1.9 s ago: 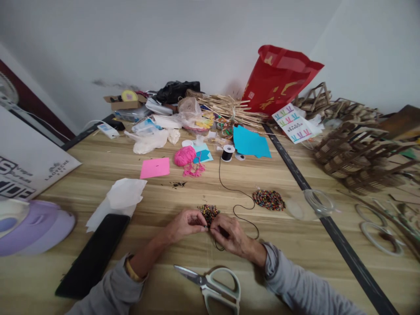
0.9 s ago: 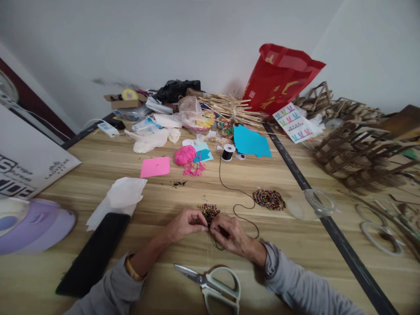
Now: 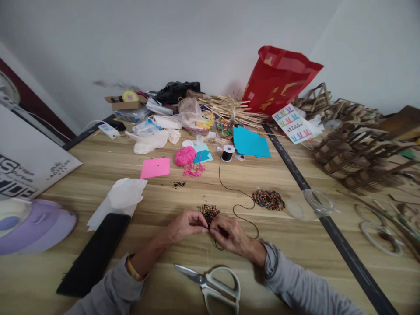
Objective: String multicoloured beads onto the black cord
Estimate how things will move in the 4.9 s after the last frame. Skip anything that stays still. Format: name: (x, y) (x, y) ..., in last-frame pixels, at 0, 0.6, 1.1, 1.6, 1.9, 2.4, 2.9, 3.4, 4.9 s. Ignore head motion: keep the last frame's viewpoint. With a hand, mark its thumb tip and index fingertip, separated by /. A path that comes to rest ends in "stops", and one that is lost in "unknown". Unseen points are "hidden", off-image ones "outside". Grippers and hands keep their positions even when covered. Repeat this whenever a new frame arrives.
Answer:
black cord: (219, 249) (220, 249) (218, 251) (216, 247) (216, 247) (218, 244) (224, 235) (218, 240) (218, 247)
small bead: (208, 228) (208, 229) (208, 231) hidden hidden hidden (226, 234) hidden hidden
left hand: (208, 234)/(206, 229) (208, 232)/(206, 229) (209, 235)/(205, 232) (208, 235)/(205, 233) (208, 234)/(205, 233) (205, 225)/(204, 227) (200, 223)/(202, 225) (204, 228)/(206, 230) (208, 228)/(206, 225)
right hand: (212, 230)/(212, 234) (210, 232)/(210, 233) (210, 235)/(210, 235) (210, 244)/(216, 239) (210, 236)/(211, 236) (213, 228)/(212, 232) (224, 215)/(224, 217) (215, 223)/(216, 224) (211, 226)/(213, 229)

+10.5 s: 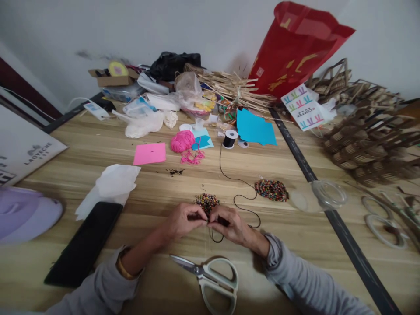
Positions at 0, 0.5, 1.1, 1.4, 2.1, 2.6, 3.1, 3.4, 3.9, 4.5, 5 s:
right hand: (208, 225)/(211, 226) (208, 227)/(209, 227) (210, 234)/(220, 238) (207, 231)/(212, 225) (209, 218)/(211, 220) (214, 211)/(217, 212) (213, 212)/(216, 213) (212, 214)/(215, 215) (210, 216)/(213, 219) stops

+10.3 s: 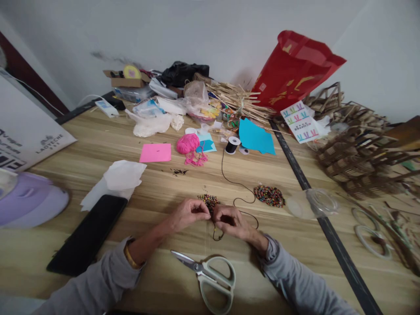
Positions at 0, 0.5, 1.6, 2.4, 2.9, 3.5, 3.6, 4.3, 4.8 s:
black cord: (217, 239) (215, 236) (224, 233) stops
right hand: (215, 225)/(219, 228) (211, 223)/(213, 219) (220, 210)/(220, 212) (219, 212)/(219, 214) (217, 216)/(216, 215) (217, 214)/(217, 217) (217, 215)/(217, 217) stops

